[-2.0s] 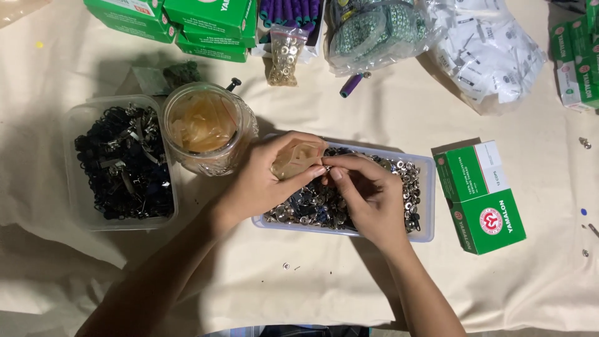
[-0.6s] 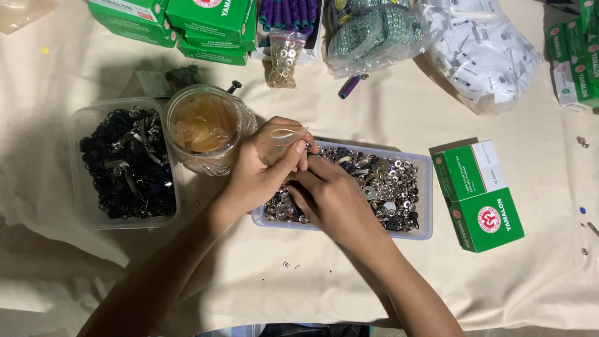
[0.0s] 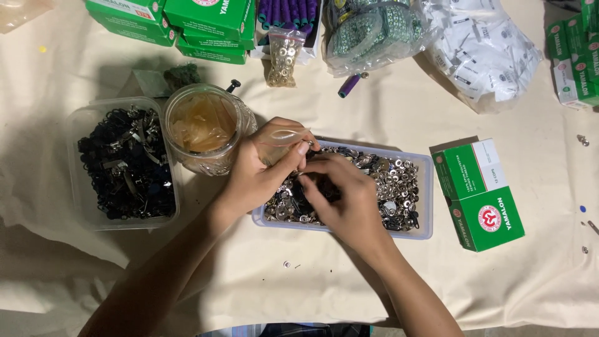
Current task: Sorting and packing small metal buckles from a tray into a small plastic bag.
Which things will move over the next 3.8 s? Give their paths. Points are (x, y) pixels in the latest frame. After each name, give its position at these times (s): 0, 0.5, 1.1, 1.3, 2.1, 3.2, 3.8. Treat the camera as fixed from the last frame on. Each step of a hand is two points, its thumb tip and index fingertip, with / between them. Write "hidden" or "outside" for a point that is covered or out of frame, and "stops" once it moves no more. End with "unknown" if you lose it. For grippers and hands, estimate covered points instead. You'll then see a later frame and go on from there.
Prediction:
small clear plastic bag: (279, 145) (290, 156) (298, 150) (308, 168) (299, 147) (316, 170) (305, 169)
small silver metal buckle: hidden (325, 163) (346, 162) (343, 165) hidden hidden hidden
left hand: (309, 147)/(315, 139) (317, 161)/(322, 148) (291, 158)/(326, 137) (325, 179)/(333, 151) (295, 148)/(321, 140) (322, 177)/(328, 164) (326, 176)/(326, 149)
right hand: (300, 179)/(298, 169) (329, 171)/(337, 152) (351, 165)/(352, 152) (348, 166)/(349, 155) (315, 204)/(349, 154) (344, 220)/(377, 179) (331, 210)/(330, 160)

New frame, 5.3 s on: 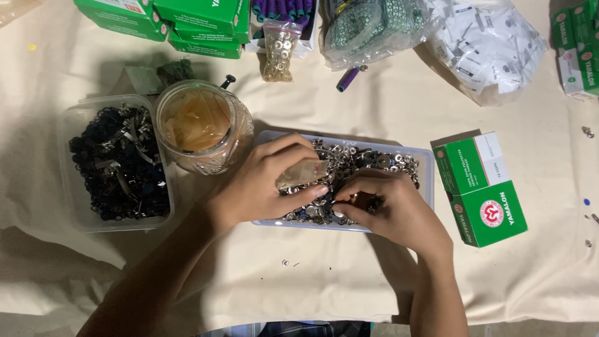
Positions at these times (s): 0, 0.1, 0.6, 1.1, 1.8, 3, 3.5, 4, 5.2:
small clear plastic bag: (301, 173) (300, 170) (307, 178) (306, 172) (310, 181) (305, 171) (315, 177) (302, 149) (300, 146)
small silver metal buckle: (333, 202) (335, 204) (330, 171) (344, 166) (332, 169) hidden hidden hidden hidden
left hand: (323, 188)/(320, 167) (315, 186)/(318, 161) (318, 182)/(320, 174) (319, 186)/(327, 162) (331, 193)/(331, 167) (328, 189)/(333, 145) (330, 197)/(337, 155) (312, 155)/(317, 131) (304, 151)/(315, 134)
right hand: (340, 211)/(337, 202) (340, 210)/(338, 202) (328, 180)/(324, 163) (353, 168)/(349, 162) (368, 179)/(345, 169) (356, 200)/(356, 183) (343, 185)/(351, 177) (329, 186)/(328, 176) (307, 210)/(305, 202)

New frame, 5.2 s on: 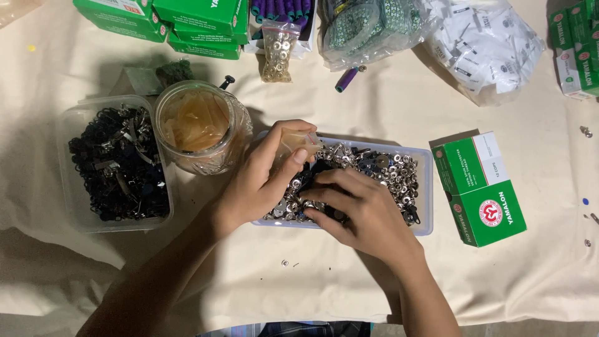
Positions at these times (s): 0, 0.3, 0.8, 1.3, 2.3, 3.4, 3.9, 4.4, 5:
small clear plastic bag: (298, 145) (299, 147) (294, 157) (302, 178) (299, 174) (292, 155) (302, 169) (299, 167) (305, 171)
small silver metal buckle: hidden hidden (308, 194) (329, 174) (331, 178) hidden hidden hidden hidden
left hand: (302, 150)/(313, 132) (302, 150)/(315, 130) (308, 163)/(318, 142) (319, 183)/(329, 167) (325, 186)/(329, 164) (312, 167)/(316, 130) (321, 186)/(333, 152) (309, 175)/(330, 148) (322, 184)/(330, 153)
right hand: (305, 209)/(304, 201) (340, 189)/(340, 177) (313, 203)/(310, 194) (332, 185)/(326, 172) (331, 184)/(330, 167) (327, 192)/(329, 182) (334, 185)/(333, 182) (332, 193)/(335, 182) (331, 187)/(332, 183)

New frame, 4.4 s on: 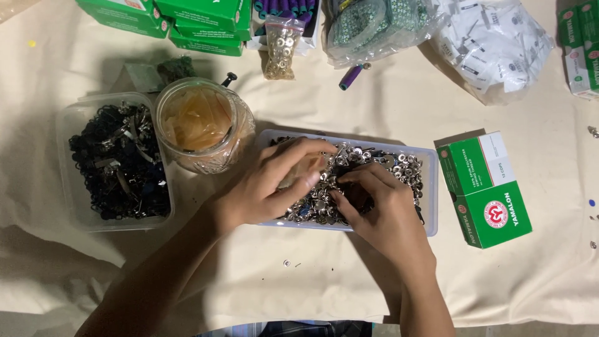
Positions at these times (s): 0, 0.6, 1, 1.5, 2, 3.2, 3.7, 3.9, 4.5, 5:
small clear plastic bag: (303, 168) (310, 172) (308, 170) (297, 160) (295, 159) (282, 154) (282, 152) (296, 161) (306, 180) (312, 182)
small silver metal buckle: hidden hidden hidden hidden hidden hidden (298, 192) (320, 186) (334, 178) hidden
left hand: (313, 176)/(335, 149) (326, 186)/(335, 154) (323, 180)/(335, 151) (312, 158)/(324, 154) (312, 160)/(325, 145) (305, 152)/(316, 146) (293, 165)/(308, 140) (308, 166)/(324, 142) (326, 198)/(333, 168) (329, 202)/(339, 155)
right hand: (336, 194)/(339, 183) (335, 189)/(336, 184) (350, 185)/(343, 174) (340, 185)/(336, 174) (338, 186)/(336, 179) (309, 204)/(303, 190) (298, 197)/(291, 193) (320, 189)/(321, 183) (335, 184)/(335, 172) (362, 183)/(345, 181)

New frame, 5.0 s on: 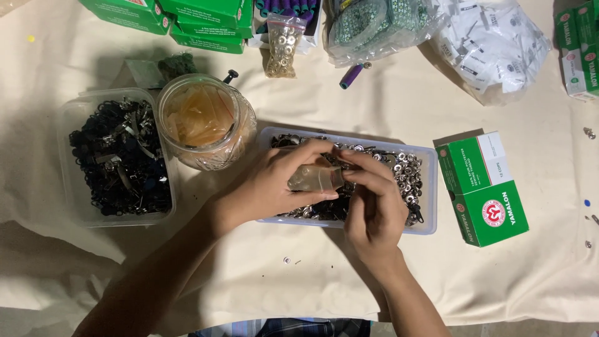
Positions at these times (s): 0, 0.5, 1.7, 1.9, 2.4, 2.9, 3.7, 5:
small clear plastic bag: (314, 178) (300, 143) (301, 164) (253, 155) (297, 145) (300, 123) (295, 127) (299, 133)
left hand: (330, 198)/(341, 151) (307, 149)/(324, 136) (317, 171)/(321, 145) (237, 159)/(273, 128) (295, 147)/(301, 111) (285, 126)/(300, 100) (286, 127)/(310, 111) (289, 135)/(302, 123)
right hand: (364, 179)/(347, 177) (352, 172)/(345, 162) (374, 179)/(365, 169) (323, 208)/(317, 208) (332, 186)/(324, 180) (338, 184)/(332, 175) (328, 182)/(319, 169) (305, 191)/(307, 180)

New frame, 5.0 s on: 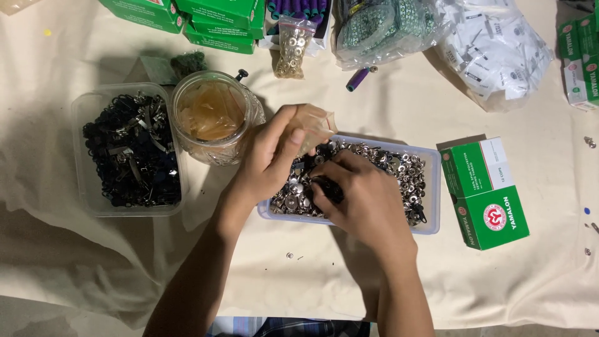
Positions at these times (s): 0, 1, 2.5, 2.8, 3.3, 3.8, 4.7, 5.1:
small clear plastic bag: (310, 129) (318, 147) (309, 131) (310, 132) (309, 129) (309, 129) (300, 128) (299, 126)
left hand: (301, 130)/(313, 120) (335, 159)/(340, 126) (309, 133)/(321, 121) (313, 133)/(323, 116) (305, 128)/(321, 114) (302, 127)/(318, 116) (294, 123)/(307, 119) (288, 127)/(308, 117)
right hand: (313, 187)/(314, 177) (370, 159)/(373, 148) (315, 191)/(319, 186) (324, 183)/(326, 180) (330, 172)/(334, 158) (324, 178)/(329, 157) (313, 185)/(314, 179) (361, 167)/(361, 167)

